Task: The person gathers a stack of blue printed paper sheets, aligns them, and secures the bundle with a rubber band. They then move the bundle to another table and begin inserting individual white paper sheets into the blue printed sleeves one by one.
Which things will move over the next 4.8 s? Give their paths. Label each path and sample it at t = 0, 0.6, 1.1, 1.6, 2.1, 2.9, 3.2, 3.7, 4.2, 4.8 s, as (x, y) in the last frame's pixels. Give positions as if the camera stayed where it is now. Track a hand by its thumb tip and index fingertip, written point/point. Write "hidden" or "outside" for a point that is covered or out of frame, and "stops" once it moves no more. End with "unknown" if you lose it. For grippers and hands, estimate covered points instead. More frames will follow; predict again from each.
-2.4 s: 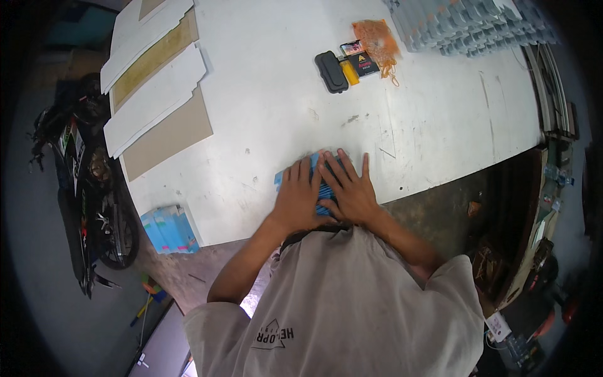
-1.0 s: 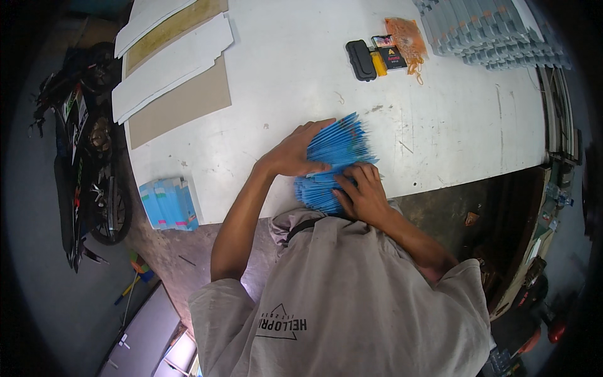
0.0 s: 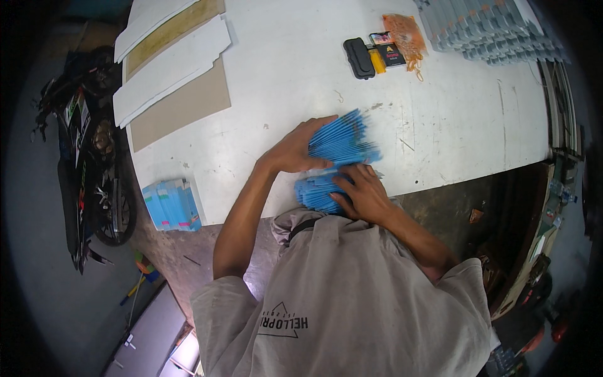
stack of blue printed paper sleeves: (336, 160) (329, 168) (327, 169) (337, 164) (343, 166) (341, 164) (342, 179) (338, 172) (339, 167) (341, 184)
left hand: (330, 168)/(334, 117) (334, 152)/(334, 125) (315, 122)/(330, 132) (317, 114)/(331, 128) (322, 115)/(334, 126) (323, 150)/(294, 105) (310, 189)/(299, 144) (330, 179)/(297, 132) (313, 127)/(307, 117) (320, 193)/(307, 150)
right hand: (335, 195)/(335, 179) (322, 186)/(335, 140) (314, 187)/(327, 138) (305, 204)/(313, 153) (368, 123)/(379, 91) (388, 144)/(371, 106) (386, 195)/(373, 150) (378, 157)/(367, 128) (363, 121)/(356, 115) (386, 195)/(366, 155)

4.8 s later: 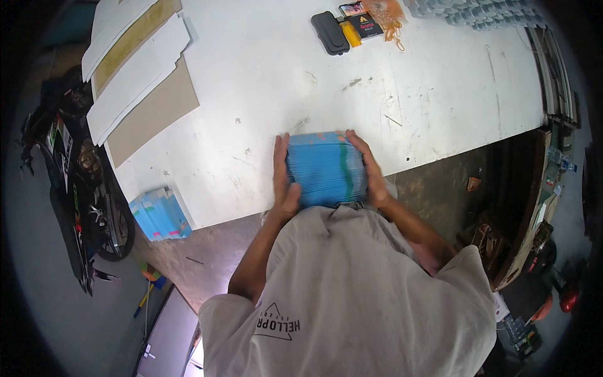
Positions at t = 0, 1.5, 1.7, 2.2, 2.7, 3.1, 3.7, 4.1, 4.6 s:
stack of blue printed paper sleeves: (325, 171) (317, 167) (319, 162) (317, 160) (319, 157) (318, 157) (321, 166) (318, 168) (320, 183)
left hand: (302, 184)/(284, 139) (299, 186)/(272, 141) (299, 180)/(272, 139) (295, 168)/(264, 126) (290, 112)/(285, 113) (261, 119)/(285, 112) (306, 196)/(279, 146) (297, 171)/(278, 140) (297, 219)/(292, 168)
right hand: (375, 178)/(350, 136) (361, 169)/(345, 125) (359, 175)/(349, 128) (361, 154)/(354, 114) (336, 99)/(328, 110) (366, 95)/(324, 110) (366, 185)/(347, 134) (339, 155)/(340, 127) (356, 204)/(336, 157)

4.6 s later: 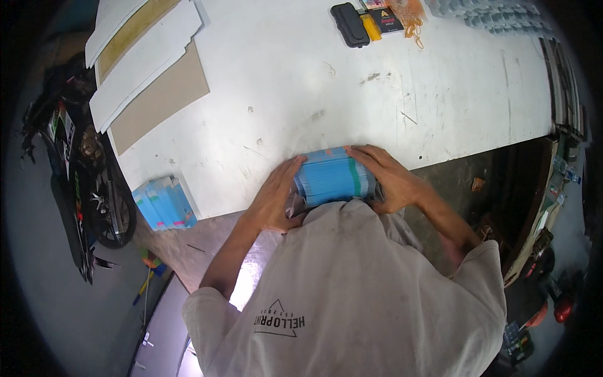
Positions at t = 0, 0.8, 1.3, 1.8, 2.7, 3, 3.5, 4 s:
stack of blue printed paper sleeves: (333, 177) (327, 170) (325, 149) (331, 138) (328, 127) stops
left hand: (307, 213)/(305, 160) (314, 192)/(309, 160) (316, 170)/(311, 133) (320, 150)/(316, 121) (323, 146)/(318, 111) (321, 142)/(315, 112) (318, 140)/(309, 114) (318, 130)/(312, 115)
right hand: (368, 200)/(351, 152) (352, 186)/(344, 153) (349, 167)/(340, 132) (349, 145)/(330, 113) (352, 145)/(335, 130) (352, 147)/(334, 131) (350, 150)/(337, 134) (347, 145)/(340, 139)

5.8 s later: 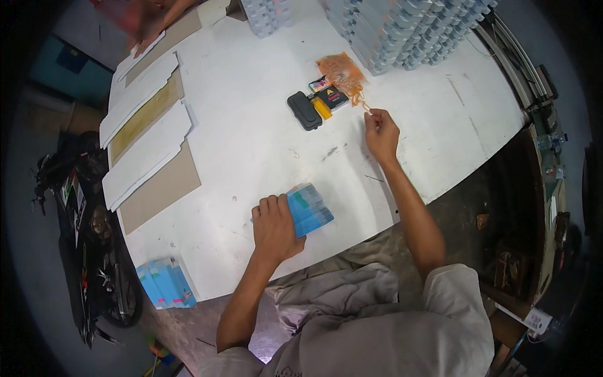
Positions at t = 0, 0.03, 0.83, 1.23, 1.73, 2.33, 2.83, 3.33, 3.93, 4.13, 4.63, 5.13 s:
stack of blue printed paper sleeves: (298, 213) (300, 212) (297, 211) (296, 211) (294, 209) (260, 215) (293, 222) (284, 225) (274, 211) (275, 207) (297, 212) (291, 216)
rubber band: hidden hidden hidden (358, 94) (335, 190) (319, 229) (304, 222) (300, 231) (278, 217) (277, 216) hidden hidden
left hand: (296, 230)/(284, 199) (296, 230)/(285, 199) (296, 230)/(285, 199) (296, 229)/(285, 199) (296, 225)/(283, 198) (270, 227)/(263, 203) (310, 240)/(283, 212) (299, 243)/(279, 210) (277, 215)/(274, 198) (275, 207)/(276, 193) (299, 231)/(271, 190) (251, 254)/(233, 202)
right hand: (358, 121)/(360, 115) (362, 116)/(364, 111) (370, 95)/(375, 91) (355, 97)/(357, 96) (347, 194)/(336, 186) (319, 251)/(315, 213) (308, 254)/(294, 184) (312, 260)/(302, 202) (322, 237)/(318, 198) (323, 246)/(313, 216) (354, 205)/(353, 174) (364, 180)/(333, 154)

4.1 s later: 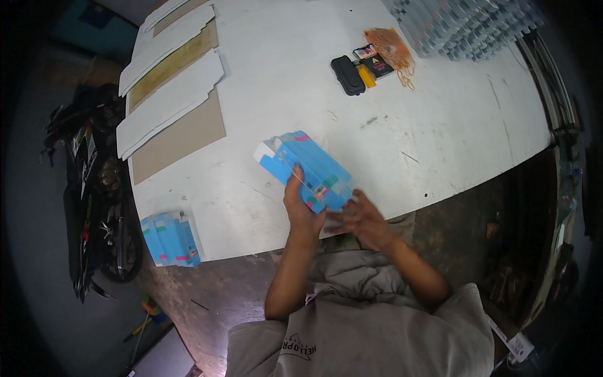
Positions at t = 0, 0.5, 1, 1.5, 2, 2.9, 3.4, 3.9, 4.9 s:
stack of blue printed paper sleeves: (304, 172) (328, 181) (322, 183) (325, 186) (328, 188) (322, 177) (328, 172) (328, 174) (322, 179)
left hand: (305, 171)/(306, 158) (325, 201)/(303, 153) (275, 219)/(259, 161) (259, 227)/(247, 171) (267, 236)/(256, 175) (282, 209)/(266, 161) (340, 188)/(309, 156) (337, 186)/(309, 154) (283, 205)/(262, 184)
right hand: (347, 222)/(340, 189) (386, 183)/(389, 152) (403, 158)/(371, 127) (384, 178)/(382, 146) (375, 192)/(366, 156) (360, 172)/(355, 133) (330, 202)/(330, 200) (321, 213)/(318, 209) (362, 147)/(357, 138)

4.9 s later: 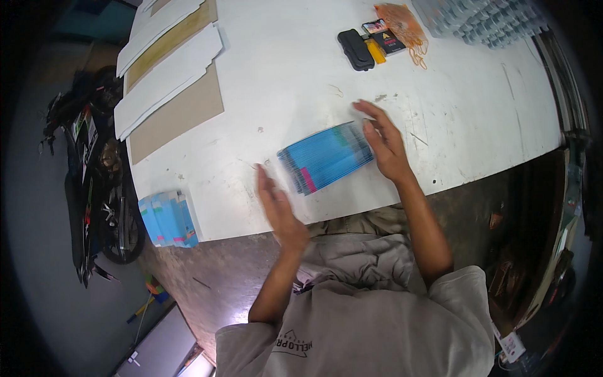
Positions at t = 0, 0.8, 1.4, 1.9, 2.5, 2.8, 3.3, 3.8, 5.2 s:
left hand: (283, 185)/(262, 162) (342, 163)/(288, 133) (342, 167)/(294, 141) (343, 170)/(298, 144) (349, 171)/(303, 143) (344, 173)/(306, 143) (343, 172)/(311, 144) (345, 174)/(314, 146) (347, 179)/(306, 145)
right hand: (370, 126)/(364, 116) (345, 173)/(342, 165) (344, 165)/(342, 164) (344, 175)/(346, 167) (352, 171)/(348, 173) (350, 168)/(347, 172) (354, 162)/(353, 163) (353, 161)/(350, 166) (350, 173)/(352, 163)

